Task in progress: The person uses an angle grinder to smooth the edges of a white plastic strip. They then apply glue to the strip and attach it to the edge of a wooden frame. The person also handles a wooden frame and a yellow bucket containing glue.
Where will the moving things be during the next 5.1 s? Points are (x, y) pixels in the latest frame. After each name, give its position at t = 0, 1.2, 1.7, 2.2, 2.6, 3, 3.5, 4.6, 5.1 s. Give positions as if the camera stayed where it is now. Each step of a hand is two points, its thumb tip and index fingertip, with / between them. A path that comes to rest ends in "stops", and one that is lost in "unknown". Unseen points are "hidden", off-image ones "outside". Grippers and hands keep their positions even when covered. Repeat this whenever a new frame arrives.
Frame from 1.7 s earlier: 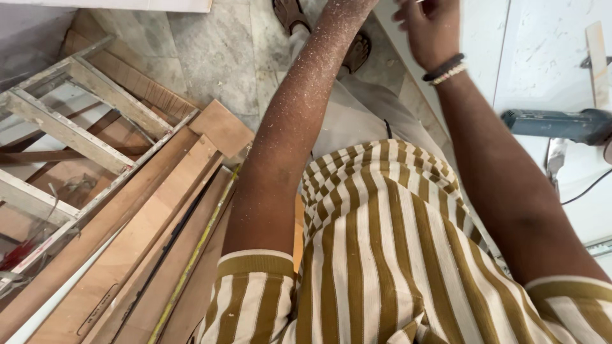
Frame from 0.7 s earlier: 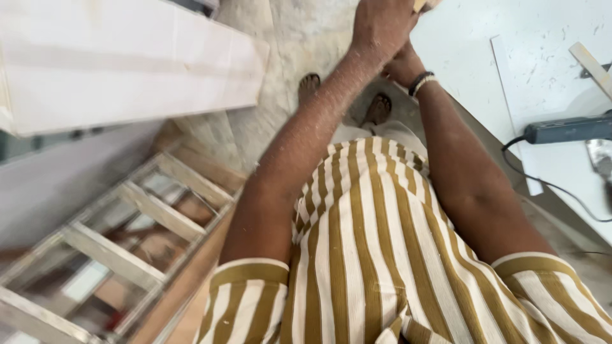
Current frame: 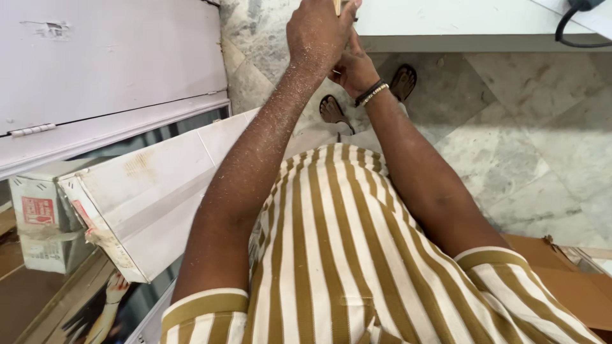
white plastic edge strip: hidden hidden hidden hidden hidden (358, 17) outside outside outside
angle grinder: (588, 4) (588, 4) (588, 4) (588, 4) (588, 4) (588, 4) (588, 4) outside outside
left hand: (358, 5)/(329, 10) (349, 15)/outside (349, 51)/(325, 27) (377, 50)/(349, 28) (404, 21)/(347, 13) (384, 18)/(344, 18) outside outside outside
right hand: (331, 51)/(343, 18) (352, 9)/(358, 19) (350, 9)/(359, 17) (355, 7)/(367, 11) (351, 8)/(363, 9) (364, 27)/(369, 23) outside outside outside

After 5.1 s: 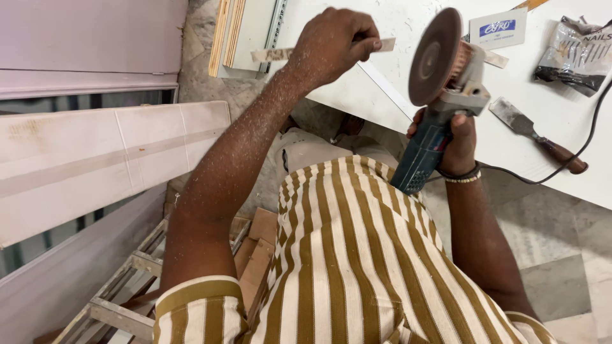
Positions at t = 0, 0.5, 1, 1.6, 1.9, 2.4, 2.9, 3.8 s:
white plastic edge strip: (323, 51) (325, 35) (323, 37) (406, 131) (414, 130) (344, 115) (296, 100) (337, 106)
angle grinder: (442, 110) (424, 106) (422, 105) (453, 87) (434, 70) (444, 79) (455, 75) (421, 75)
left hand: (379, 44)/(370, 43) (383, 30)/(375, 29) (380, 32)/(373, 33) (432, 153)/(402, 140) (432, 143)/(403, 131) (367, 116)/(348, 101) (298, 84)/(309, 80) (325, 101)/(322, 90)
right hand: (462, 117)/(429, 102) (435, 109)/(406, 100) (432, 110)/(404, 102) (469, 93)/(440, 79) (414, 91)/(432, 86) (434, 102)/(450, 87) (441, 102)/(463, 91) (372, 129)/(374, 105)

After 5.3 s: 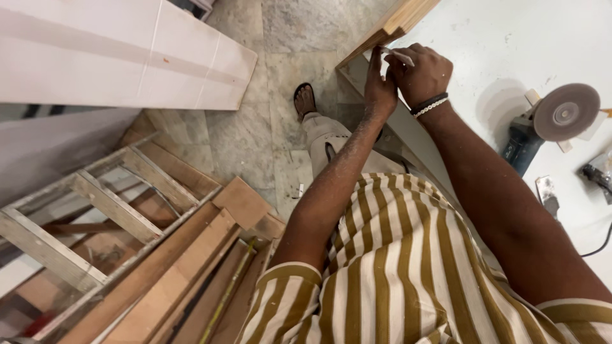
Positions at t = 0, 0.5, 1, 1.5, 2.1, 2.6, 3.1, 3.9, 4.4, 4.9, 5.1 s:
white plastic edge strip: (399, 57) (405, 39) (411, 35) hidden hidden hidden (379, 42) (364, 40) (360, 42) (365, 40) (365, 39)
left hand: (391, 65)/(376, 43) (401, 55)/(374, 41) (394, 48)/(379, 40) (397, 53)/(379, 50) (389, 49)/(397, 50) (369, 61)/(372, 15) (393, 45)/(383, 4) (382, 44)/(374, 37) (383, 46)/(373, 40) (387, 44)/outside (380, 39)/(411, 8)
right hand: (390, 58)/(392, 57) (402, 45)/(406, 50) (408, 38)/(419, 50) (407, 42)/(420, 44) (397, 44)/(407, 38) (392, 41)/(405, 43) (385, 42)/(390, 51) (366, 45)/(369, 65) (361, 48)/(367, 61) (375, 46)/(376, 57) (372, 47)/(375, 53)

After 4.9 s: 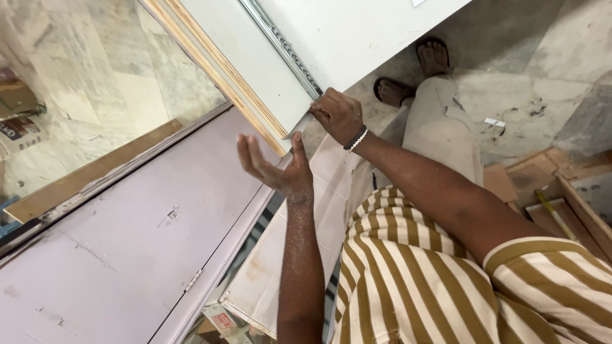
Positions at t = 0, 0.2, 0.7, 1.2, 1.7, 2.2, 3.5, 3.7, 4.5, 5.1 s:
white plastic edge strip: (301, 121) (301, 119) (343, 121) (395, 123) outside hidden hidden hidden hidden hidden
left hand: (296, 133)/(251, 137) (293, 136)/(267, 121) (296, 130)/(279, 121) (411, 131)/(406, 125) outside outside unknown
right hand: (308, 110)/(318, 109) (310, 111)/(315, 108) (304, 114)/(310, 108) (542, 138)/(534, 128) outside unknown

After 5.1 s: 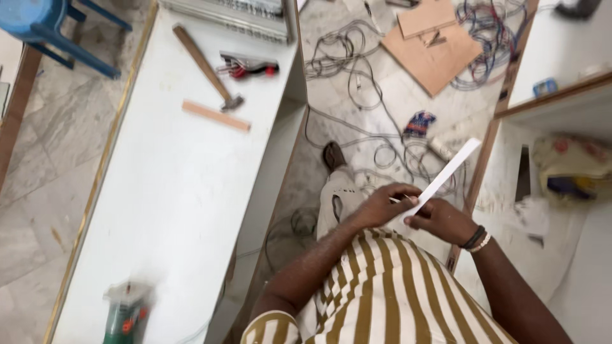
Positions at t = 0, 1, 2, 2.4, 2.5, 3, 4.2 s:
white plastic edge strip: (443, 178) (343, 40) (304, 43) (295, 33) (292, 30) (309, 33) (312, 33)
yellow glue bucket: hidden hidden outside outside outside (322, 19) (324, 19)
left hand: (415, 202)/(417, 198) (346, 43)/(352, 46) (305, 44)/(309, 47) (301, 35)/(303, 35) (298, 34)/(300, 35) (313, 40)/(313, 40) (314, 42)/(315, 43)
right hand: (409, 221)/(410, 219) outside outside outside outside (326, 21)/(327, 16) (332, 13)/(333, 20)

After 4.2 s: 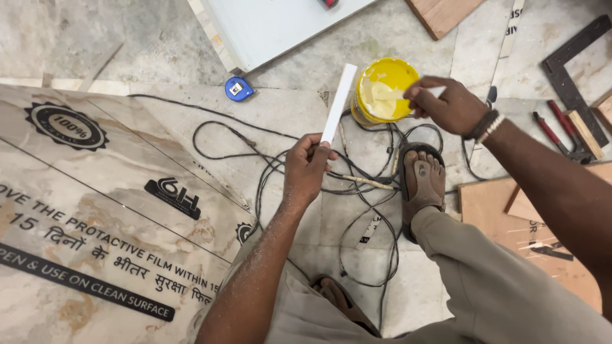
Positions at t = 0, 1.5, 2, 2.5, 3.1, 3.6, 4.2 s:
white plastic edge strip: (336, 115) (349, 107) (355, 121) (364, 117) (362, 115) (367, 115) (373, 118)
white glue spreader strip: (411, 94) (425, 115) (439, 130) (414, 106) (419, 108) (426, 90) (439, 76)
left hand: (325, 143)/(330, 141) (338, 137)/(345, 133) (349, 136)/(353, 138) (354, 142)/(358, 143) (353, 140)/(356, 142) (357, 140)/(359, 141) (359, 144)/(362, 146)
right hand: (417, 91)/(410, 98) (452, 143)/(438, 152) (449, 145)/(434, 130) (433, 131)/(418, 106) (443, 137)/(433, 112) (454, 115)/(442, 91) (462, 107)/(453, 83)

